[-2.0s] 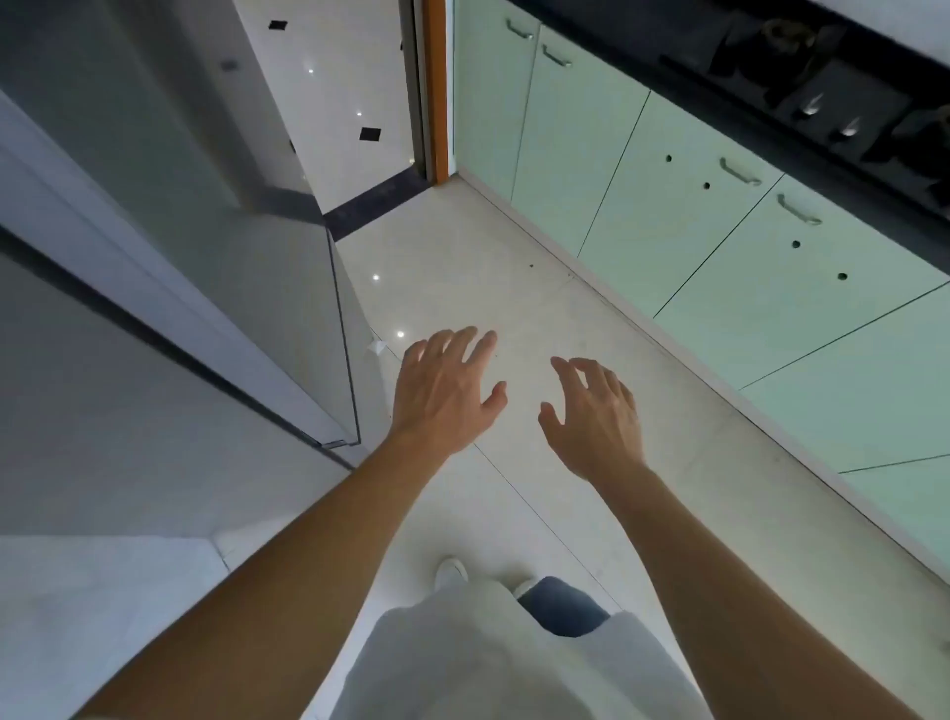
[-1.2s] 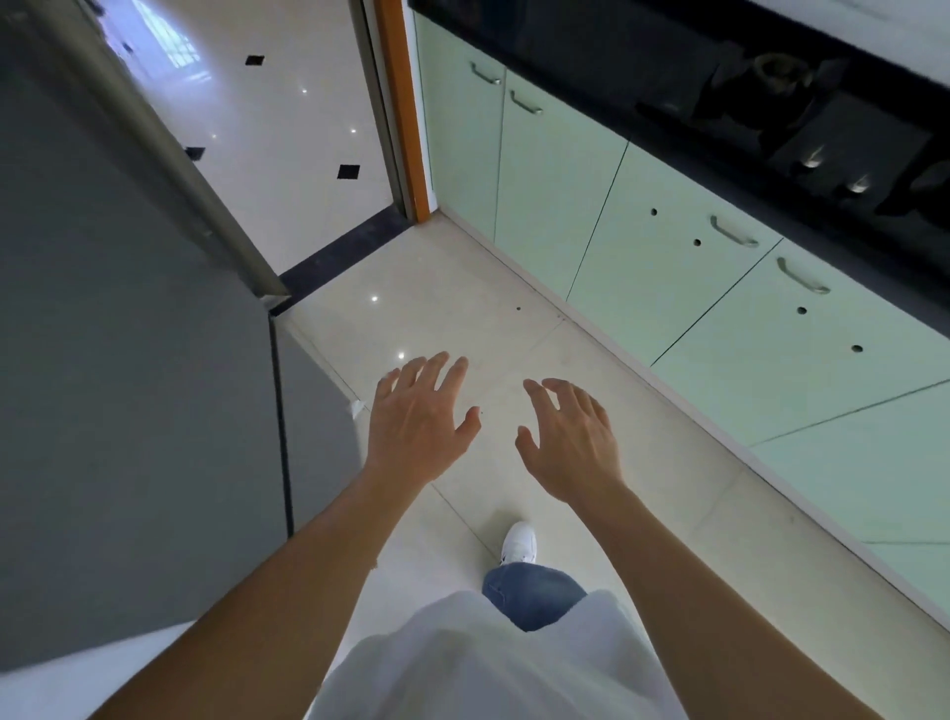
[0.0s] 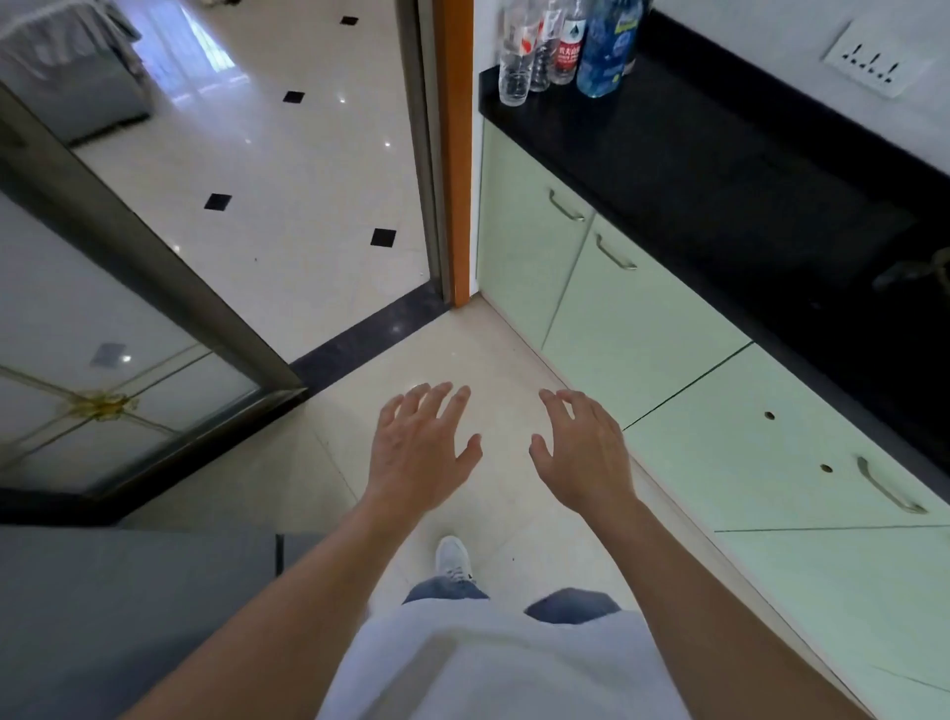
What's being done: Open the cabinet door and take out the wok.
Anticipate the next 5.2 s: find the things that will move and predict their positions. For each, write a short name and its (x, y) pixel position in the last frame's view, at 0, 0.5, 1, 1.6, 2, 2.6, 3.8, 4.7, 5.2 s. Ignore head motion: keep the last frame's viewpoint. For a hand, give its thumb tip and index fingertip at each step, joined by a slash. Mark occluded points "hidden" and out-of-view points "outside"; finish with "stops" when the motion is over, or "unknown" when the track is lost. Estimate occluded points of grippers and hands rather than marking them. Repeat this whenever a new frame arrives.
pale green cabinet door: (527, 238) (527, 238) (527, 238) (527, 238) (527, 238) (537, 251) (465, 227) (460, 214) (439, 210)
pale green cabinet door: (631, 324) (631, 324) (631, 324) (631, 324) (631, 324) (639, 324) (621, 353) (626, 359) (633, 386)
left hand: (480, 436)/(461, 390) (490, 314)/(478, 281) (560, 204)/(554, 180) (565, 191)/(576, 180) (562, 210)/(578, 197) (551, 231)/(566, 218) (447, 224)/(444, 219) (462, 264)/(487, 234) (407, 238)/(425, 215)
right hand: (539, 442)/(549, 402) (528, 339)/(538, 311) (583, 232)/(595, 213) (599, 225)/(623, 220) (579, 242)/(605, 237) (572, 258)/(593, 249) (537, 323)/(556, 342) (539, 333)/(578, 324) (550, 378)/(590, 375)

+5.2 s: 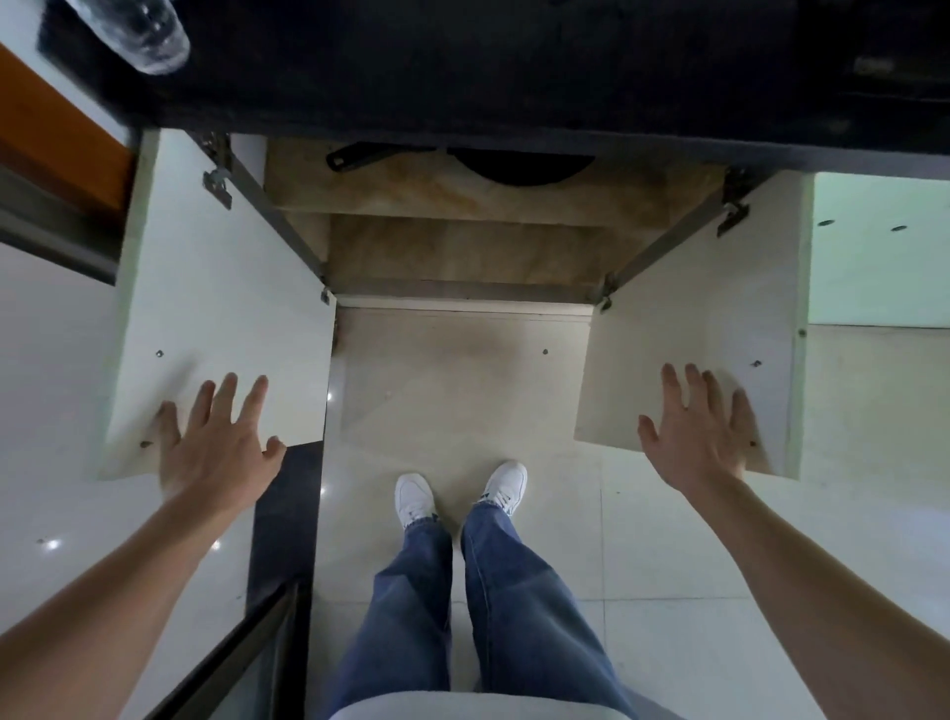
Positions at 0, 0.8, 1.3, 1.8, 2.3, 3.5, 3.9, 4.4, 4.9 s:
pale green cabinet door: (705, 327) (591, 305) stops
black wok with long handle: (520, 165) (520, 165) (520, 165) (513, 166) (511, 160) (491, 181) (485, 190) (497, 258) (545, 341)
left hand: (274, 436)/(254, 374) (366, 358)/(347, 300) (364, 230)/(346, 178) (388, 220)/(370, 169) (431, 213)/(433, 231) (445, 265)/(448, 290) (439, 296)/(440, 324) (426, 403)/(426, 434) (431, 555)/(421, 607)
right hand: (642, 418)/(674, 369) (608, 389)/(628, 344) (466, 283)/(480, 253) (420, 231)/(436, 202) (448, 206)/(453, 203) (423, 236)/(434, 252) (420, 265)/(430, 276) (410, 370)/(419, 376) (415, 482)/(423, 522)

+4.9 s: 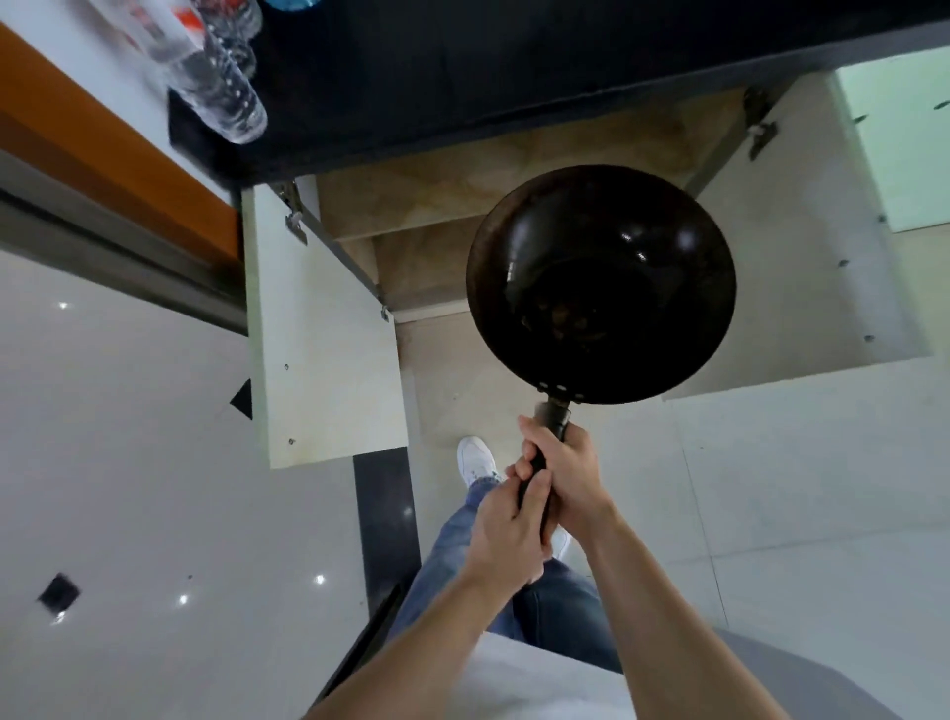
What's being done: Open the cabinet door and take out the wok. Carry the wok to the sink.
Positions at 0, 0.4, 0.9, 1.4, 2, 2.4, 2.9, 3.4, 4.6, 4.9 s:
black wok with long handle: (601, 284) (715, 266) outside outside outside outside outside outside hidden outside
left hand: (545, 476)/(547, 519) (586, 534)/(584, 564) (707, 485)/(701, 530) outside outside outside outside outside outside outside
right hand: (515, 424)/(531, 452) (547, 459)/(563, 484) (665, 380)/(690, 413) outside outside outside outside outside outside outside

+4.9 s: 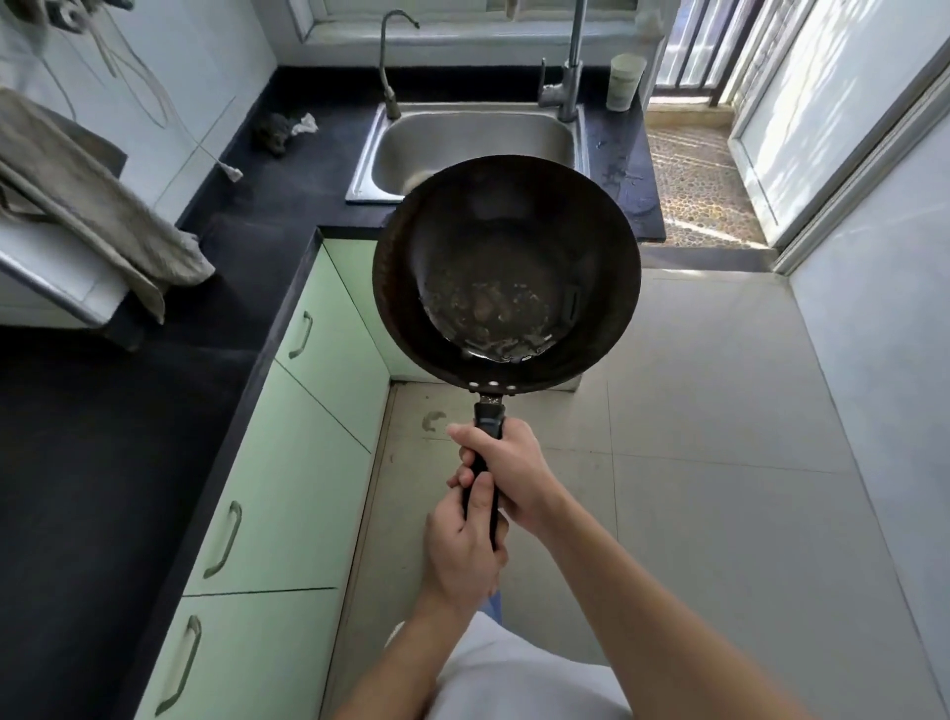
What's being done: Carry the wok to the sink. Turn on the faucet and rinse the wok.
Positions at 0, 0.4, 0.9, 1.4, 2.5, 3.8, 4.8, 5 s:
black wok with long handle: (506, 275) (461, 138) (467, 110) (473, 74) (466, 119) stops
left hand: (480, 478)/(493, 516) (433, 306)/(439, 336) (441, 232)/(445, 255) (459, 168)/(468, 190) (443, 196)/(443, 210) (444, 199)/(450, 213) stops
right hand: (450, 432)/(467, 451) (414, 279)/(428, 290) (424, 218)/(436, 222) (438, 162)/(451, 162) (428, 182)/(434, 186) (536, 97)/(545, 83) (530, 96)/(536, 71) (528, 95)/(538, 70)

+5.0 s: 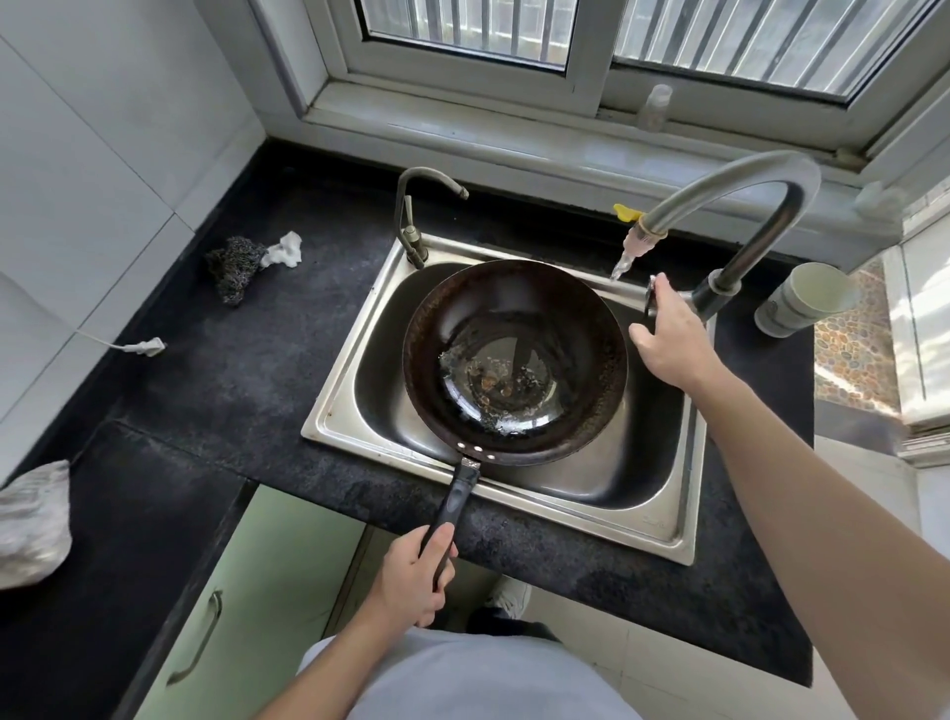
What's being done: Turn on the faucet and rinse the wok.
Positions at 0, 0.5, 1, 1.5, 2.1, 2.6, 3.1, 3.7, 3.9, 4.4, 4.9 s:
black wok with long handle: (515, 362) (515, 362) (505, 363) (496, 362) (476, 355) (489, 373) (441, 357) (491, 359) (485, 346) (471, 370) (460, 341)
left hand: (448, 527)/(452, 563) (450, 529)/(459, 547) (454, 531)/(457, 551) (445, 522)/(448, 556) (414, 524)/(415, 564) (430, 524)/(431, 574) (393, 520)/(392, 573) (427, 514)/(427, 567) (426, 496)/(425, 545) (408, 517)/(409, 568) (401, 491)/(401, 539)
right hand: (635, 327)/(663, 278) (635, 330)/(655, 285) (584, 451)/(606, 407) (446, 473)/(473, 488) (395, 469)/(405, 484) (416, 488)/(423, 504) (378, 485)/(384, 506) (418, 485)/(426, 502) (414, 468)/(423, 487) (398, 482)/(407, 503) (394, 460)/(399, 478)

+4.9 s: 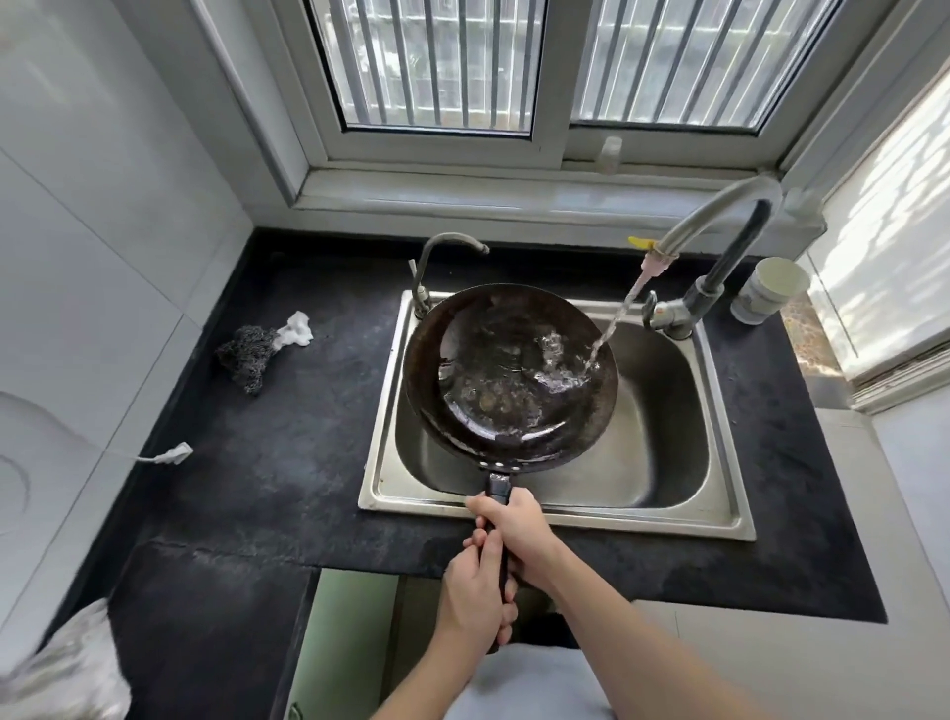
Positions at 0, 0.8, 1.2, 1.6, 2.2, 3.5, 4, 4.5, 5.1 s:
black wok with long handle: (511, 379) (526, 375) (551, 392) (522, 382) (545, 380) (529, 401) (544, 390) (532, 404) (519, 386)
left hand: (493, 533)/(507, 580) (501, 534)/(517, 580) (520, 543)/(535, 588) (503, 541)/(518, 587) (520, 534)/(534, 577) (498, 568)/(508, 614) (526, 552)/(532, 587) (521, 568)/(530, 611) (499, 549)/(506, 582)
right hand: (468, 507)/(482, 522) (479, 512)/(489, 520) (496, 517)/(508, 536) (477, 521)/(489, 531) (495, 515)/(508, 530) (473, 535)/(487, 548) (486, 517)/(505, 538) (485, 537)/(497, 551) (463, 516)/(479, 532)

